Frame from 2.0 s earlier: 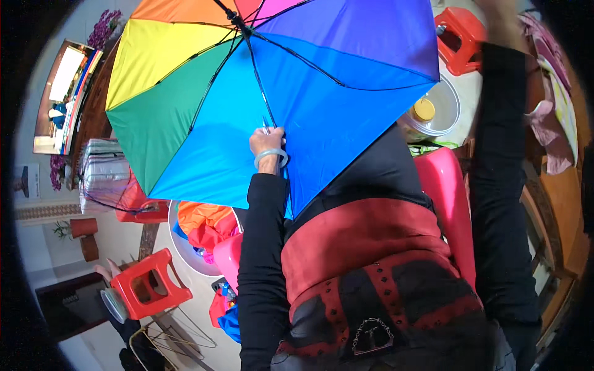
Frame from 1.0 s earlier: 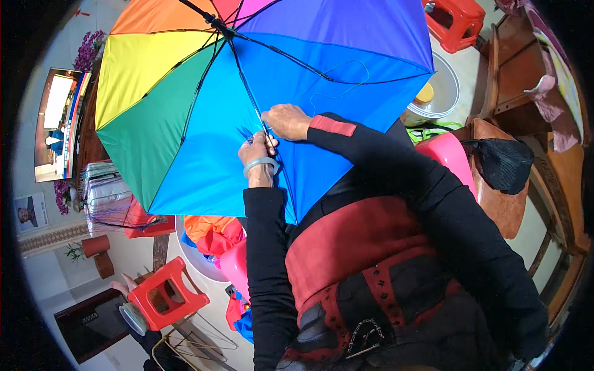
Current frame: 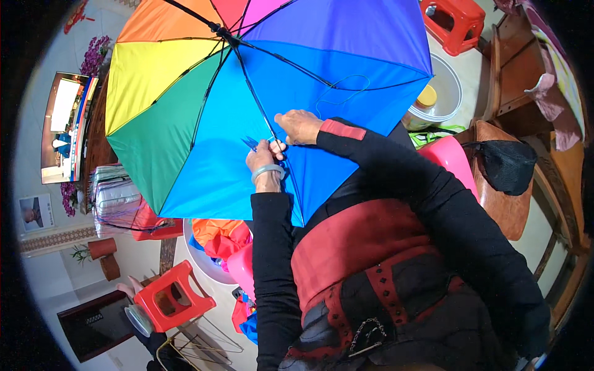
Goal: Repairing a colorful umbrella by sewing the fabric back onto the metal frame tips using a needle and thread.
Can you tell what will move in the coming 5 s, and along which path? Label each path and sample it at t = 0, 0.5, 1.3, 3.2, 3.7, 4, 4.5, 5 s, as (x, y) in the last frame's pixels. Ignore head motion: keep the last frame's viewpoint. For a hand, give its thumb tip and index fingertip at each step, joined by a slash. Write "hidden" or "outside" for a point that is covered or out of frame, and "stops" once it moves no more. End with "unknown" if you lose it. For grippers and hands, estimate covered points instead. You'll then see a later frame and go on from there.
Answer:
rainbow umbrella: (237, 49) (237, 49) (236, 51) (247, 45) (238, 39) (235, 39) (243, 36) (250, 28)
small blue thread snips: (251, 144) (249, 148) (253, 141) (250, 122) (211, 130) (219, 131) (238, 126) (255, 112)
sewing needle with blue thread: (278, 125) (277, 126) (270, 123) hidden (239, 113) (240, 134) outside hidden
left hand: (262, 140)/(269, 141) (260, 141)/(264, 145) (266, 137)/(272, 142) (248, 132)/(244, 126) (225, 121)/(231, 125) (229, 126)/(234, 131) (247, 131)/(247, 137) (261, 118)/(253, 120)
right hand: (289, 137)/(285, 125) (289, 140)/(284, 125) (280, 125)/(280, 123) unknown

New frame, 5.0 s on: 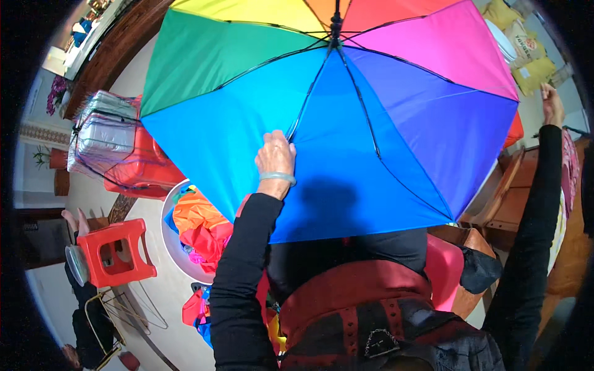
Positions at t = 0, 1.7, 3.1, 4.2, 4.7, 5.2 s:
rainbow umbrella: (334, 51) (306, 57) (320, 50) (302, 47) (295, 55) (295, 54)
small blue thread snips: (289, 136) (254, 137) (277, 144) (293, 134) (290, 148) (281, 151)
sewing needle with blue thread: (543, 87) (526, 39) hidden (436, 111) (447, 135) (375, 137)
left hand: (292, 145)/(283, 143) (270, 144)/(267, 151) (269, 158)/(262, 158) (292, 145)/(283, 148) (292, 157)/(284, 159) (291, 158)/(289, 164)
right hand: (545, 87)/(542, 86) (536, 38)/(534, 41) (570, 106)/(567, 103) (438, 111)/(436, 115) (450, 133)/(450, 138) (474, 82)/(471, 71)

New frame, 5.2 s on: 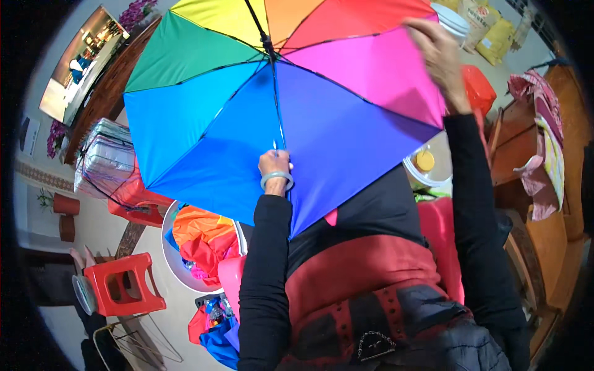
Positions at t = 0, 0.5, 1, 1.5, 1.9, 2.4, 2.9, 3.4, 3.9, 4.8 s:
small blue thread snips: (275, 147) (269, 149) (262, 149) (260, 152) (264, 148) (264, 149) (255, 156) (254, 152) (255, 149) (274, 146)
sewing needle with blue thread: (351, 117) (293, 137) (282, 145) (282, 149) (283, 150) (290, 140) (297, 129) (286, 148) (280, 150) hidden
left hand: (285, 152)/(284, 158) (282, 152)/(284, 157) (275, 151)/(277, 156) (276, 150)/(279, 154) (277, 148)/(282, 152) (272, 150)/(276, 152) (266, 151)/(269, 155) (267, 152)/(272, 156) (267, 151)/(272, 157) (285, 144)/(283, 154)
right hand: (409, 34)/(405, 27) (293, 137)/(297, 136) (290, 142)/(288, 142) (288, 148)/(289, 149) (286, 149)/(290, 153) (444, 63)/(447, 62) (301, 126)/(302, 132) (292, 146)/(290, 153) (287, 151)/(286, 156) unknown

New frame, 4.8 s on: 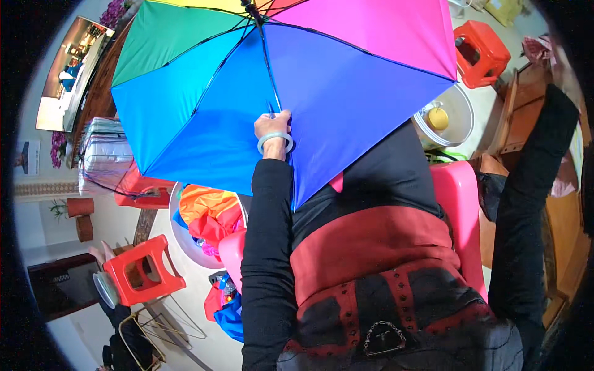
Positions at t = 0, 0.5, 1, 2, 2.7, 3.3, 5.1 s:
rainbow umbrella: (260, 28) (259, 28) (261, 27) (260, 28) (260, 27) (259, 26) (277, 21)
small blue thread snips: (271, 111) (263, 113) (269, 113) (256, 118) (255, 127) (259, 116) (245, 90)
left hand: (283, 108)/(282, 118) (277, 106)/(279, 116) (283, 114)/(284, 121) (273, 116)/(276, 120) (267, 119)/(268, 121) (272, 115)/(276, 118) (255, 94)/(254, 96)

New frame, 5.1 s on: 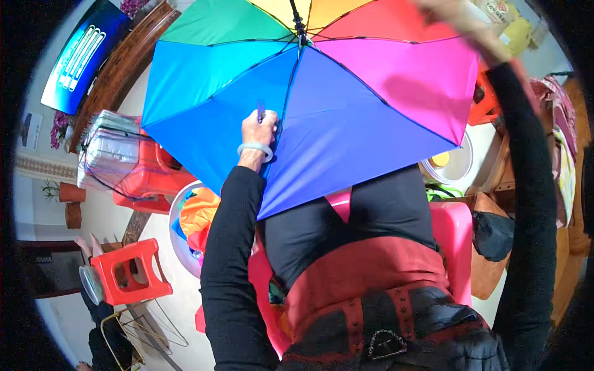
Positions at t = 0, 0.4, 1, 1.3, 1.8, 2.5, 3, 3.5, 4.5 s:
rainbow umbrella: (302, 46) (295, 45) (288, 48) (295, 44) (295, 43) (291, 41) (288, 45) stops
small blue thread snips: (261, 111) (243, 120) (257, 133) (265, 131) (274, 125) (243, 118) (249, 121) (257, 117) (270, 124)
sewing needle with blue thread: hidden (270, 126) (374, 30) (441, 37) (474, 13) (301, 95) (274, 121) (385, 55) (516, 19)
left hand: (270, 117)/(269, 119) (260, 116)/(263, 119) (266, 136)/(265, 142) (275, 137)/(268, 141) (281, 132)/(269, 135) (259, 116)/(261, 121) (262, 120)/(264, 126) (269, 121)/(268, 128) (271, 134)/(266, 129)
right hand: (419, 4)/(410, 2) (283, 136)/(280, 133) (383, 17)/(378, 19) (449, 26)/(448, 26) (483, 5)/(480, 3) (310, 89)/(308, 88) (274, 92)/(274, 100) unknown

